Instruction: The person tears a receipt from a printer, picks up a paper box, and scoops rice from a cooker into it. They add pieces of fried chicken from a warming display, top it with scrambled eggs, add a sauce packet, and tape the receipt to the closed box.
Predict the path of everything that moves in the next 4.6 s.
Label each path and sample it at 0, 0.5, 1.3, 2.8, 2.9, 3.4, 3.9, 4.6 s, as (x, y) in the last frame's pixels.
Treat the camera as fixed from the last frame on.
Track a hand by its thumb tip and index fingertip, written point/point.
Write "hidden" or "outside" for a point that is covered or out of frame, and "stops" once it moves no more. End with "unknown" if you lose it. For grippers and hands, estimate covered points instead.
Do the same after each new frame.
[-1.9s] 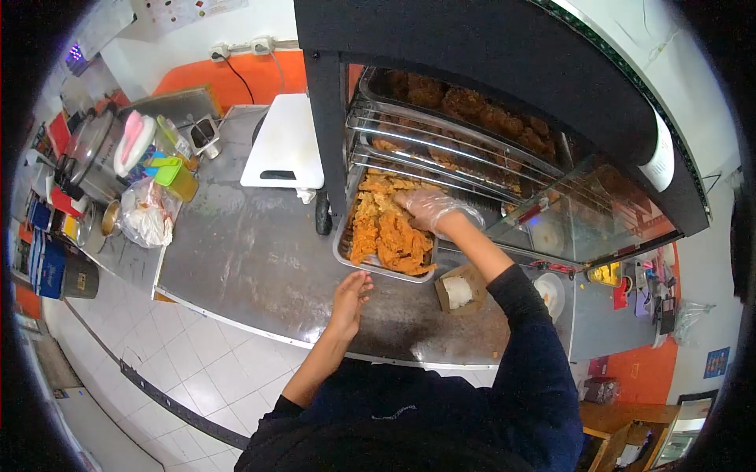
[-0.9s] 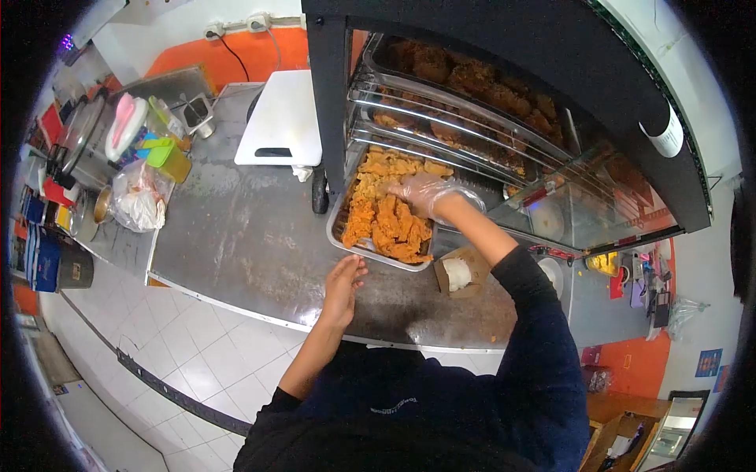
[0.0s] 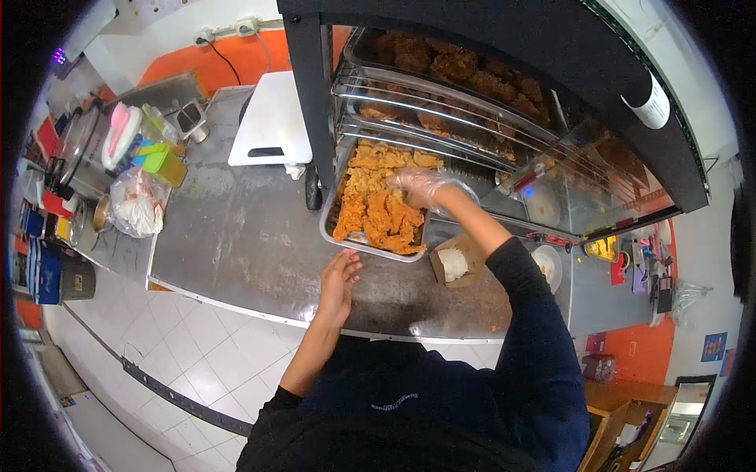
metal tray of fried chicken: (382, 198) (382, 198) (382, 198) (382, 198) (382, 198) (385, 190) (394, 163) (400, 161)
handful of fried chicken pieces: (397, 183) (423, 178) (542, 267) (549, 267) (559, 268) (453, 250) stops
left hand: (345, 253)/(355, 252) (347, 254)/(357, 252) (364, 249)/(369, 245) (365, 249)/(371, 244) (365, 250)/(371, 244) (370, 243)/(375, 239) (382, 191)/(384, 193) (409, 219)/(410, 217)
right hand: (410, 198)/(392, 189) (414, 194)/(422, 179) (547, 274)/(550, 262) (553, 272)/(559, 262) (562, 272)/(570, 264) (487, 269)/(493, 257) (532, 275)/(537, 259) (503, 270)/(507, 257)

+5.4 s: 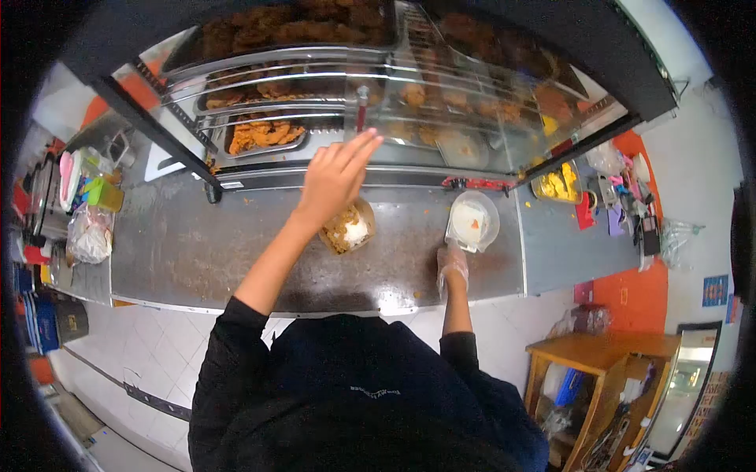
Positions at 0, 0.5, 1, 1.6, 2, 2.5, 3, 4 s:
brown paper food box: (348, 225) (348, 225) (348, 225) (348, 225) (348, 225) (346, 226) (383, 257) (562, 256)
handful of fried chicken pieces: (347, 217) (347, 217) (347, 217) (347, 217) (347, 217) (344, 216) (380, 246) (556, 250)
sliding glass door of the warmer: (439, 112) (368, 101) (279, 98) stops
white paper receipt: hidden outside outside outside outside outside outside (600, 203)
left hand: (359, 163)/(372, 136) (301, 157)/(305, 134) (208, 158)/(202, 141) (217, 245)/(179, 226) (155, 180)/(148, 173) (180, 122)/(181, 122) unknown
right hand: (445, 250)/(449, 240) (382, 237)/(392, 215) (290, 239)/(293, 208) (219, 196)/(220, 192) (188, 268)/(181, 242) (360, 223)/(371, 221) (400, 278)/(400, 280) (569, 262)/(564, 264)

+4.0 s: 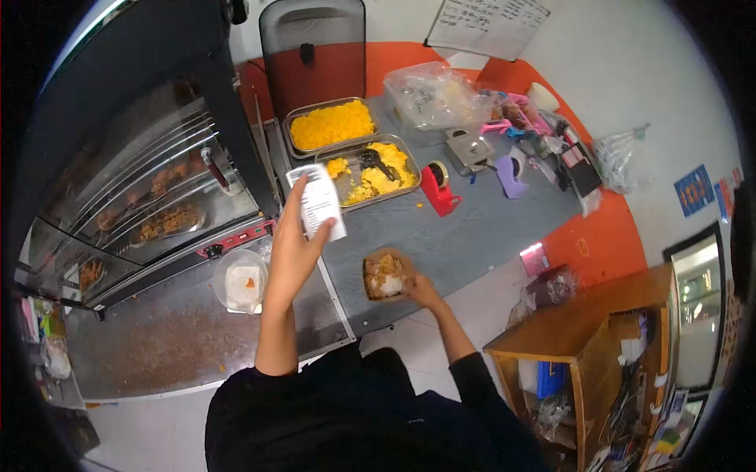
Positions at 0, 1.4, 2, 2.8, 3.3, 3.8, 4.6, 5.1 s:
white paper receipt: (317, 202) (337, 226) (342, 225) (341, 224) (342, 222) (306, 225) (353, 177) (396, 230)
black serving scoop: (377, 163) (376, 141) (353, 170) (345, 170) (353, 193) (392, 210) (383, 163) (383, 165)
portion of scrambled egg: hidden hidden hidden hidden (341, 196) (384, 209) (399, 276) (399, 276)
left hand: (327, 228)/(306, 181) (335, 205)/(330, 211) (335, 203)/(332, 211) (335, 207)/(333, 211) (336, 207)/(334, 210) (311, 224)/(290, 211) (373, 182)/(341, 158) (387, 201)/(392, 219)
right hand: (403, 277)/(405, 279) (366, 161)/(371, 157) (354, 179)/(346, 171) (349, 177)/(348, 172) (352, 185)/(353, 192) (404, 202)/(398, 203) (402, 158)/(402, 141) (353, 50)/(357, 44)

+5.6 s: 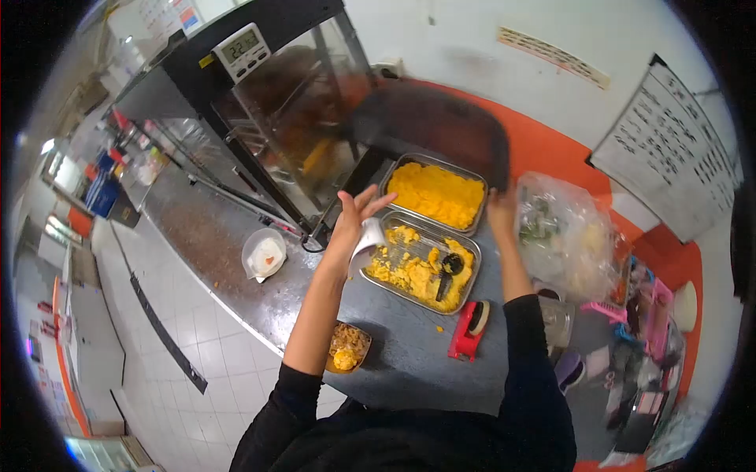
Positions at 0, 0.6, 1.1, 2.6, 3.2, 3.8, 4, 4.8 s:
white paper receipt: (369, 241) (368, 303) (380, 314) (240, 419) (243, 430) (437, 399) (537, 368) (551, 351)
black mesh food cover: (428, 127) (422, 221) stops
left hand: (343, 190)/(379, 193) (369, 268)/(380, 282) (375, 286)/(377, 295) (263, 458)/(222, 388) (265, 461)/(225, 405) (434, 416)/(425, 372) (534, 378)/(535, 345) (553, 357)/(546, 332)
right hand: (495, 190)/(503, 174) (459, 297)/(458, 286) (497, 270)/(499, 264) (327, 352)/(333, 341) (365, 353)/(370, 353) (517, 386)/(508, 389) (644, 346)/(644, 345) (638, 331)/(641, 326)

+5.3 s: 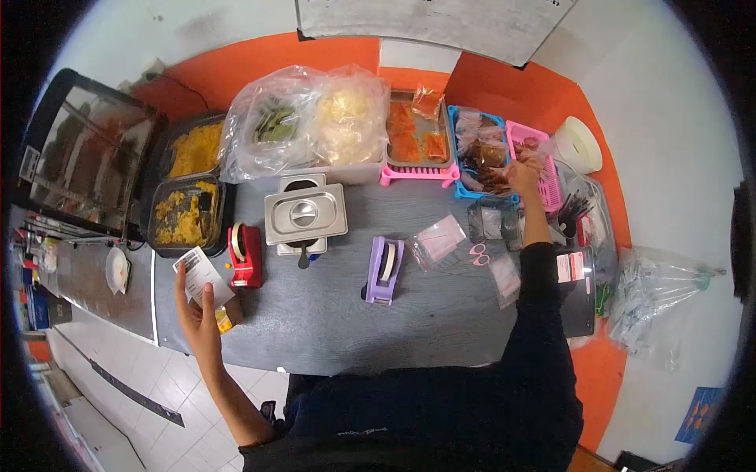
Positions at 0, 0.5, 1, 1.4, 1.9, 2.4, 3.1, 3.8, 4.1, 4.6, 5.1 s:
white paper receipt: (202, 278) (208, 298) (377, 345) (295, 351) (264, 364) (237, 374) (285, 309) stops
brown sauce packet: (499, 176) (493, 179) (438, 290) (306, 314) (205, 311) (213, 309) stops
blue ballpoint pen: (313, 258) (313, 258) (313, 258) (313, 258) (326, 262) (313, 317) (308, 331) (312, 335) (321, 330) (321, 335) (305, 322)
left hand: (205, 286)/(182, 263) (211, 303)/(191, 282) (401, 320)/(386, 285) (307, 321)/(308, 314) (192, 321)/(190, 312) (241, 352)/(243, 342) (296, 332)/(281, 307) stops
right hand: (501, 177)/(504, 175) (499, 179)/(497, 176) (444, 277)/(444, 278) (340, 294)/(339, 285) (323, 274)/(319, 265) (309, 311)/(305, 305) (293, 324)/(293, 321) (298, 326)/(298, 322) (304, 322)/(306, 319) (305, 325)/(306, 323) (305, 318)/(293, 309)

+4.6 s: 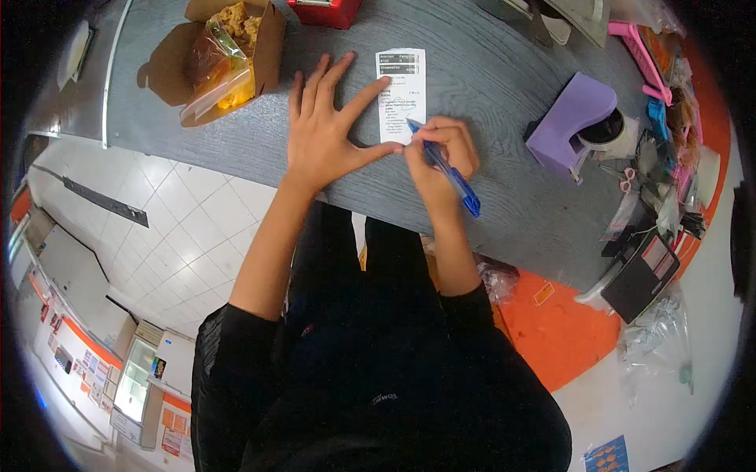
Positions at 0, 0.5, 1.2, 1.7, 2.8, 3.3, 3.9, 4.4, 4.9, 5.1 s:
white paper receipt: (402, 97) (400, 100) (353, 116) stops
blue ballpoint pen: (444, 168) (429, 135) hidden hidden (407, 123) stops
left hand: (397, 150)/(390, 83) (396, 154)/(387, 83) (237, 209)/(223, 169) (88, 188)/(75, 176) (60, 151)/(69, 121) (39, 235)/(45, 192) unknown
right hand: (419, 136)/(431, 134) (434, 124)/(431, 98) outside outside outside/(123, 448) unknown

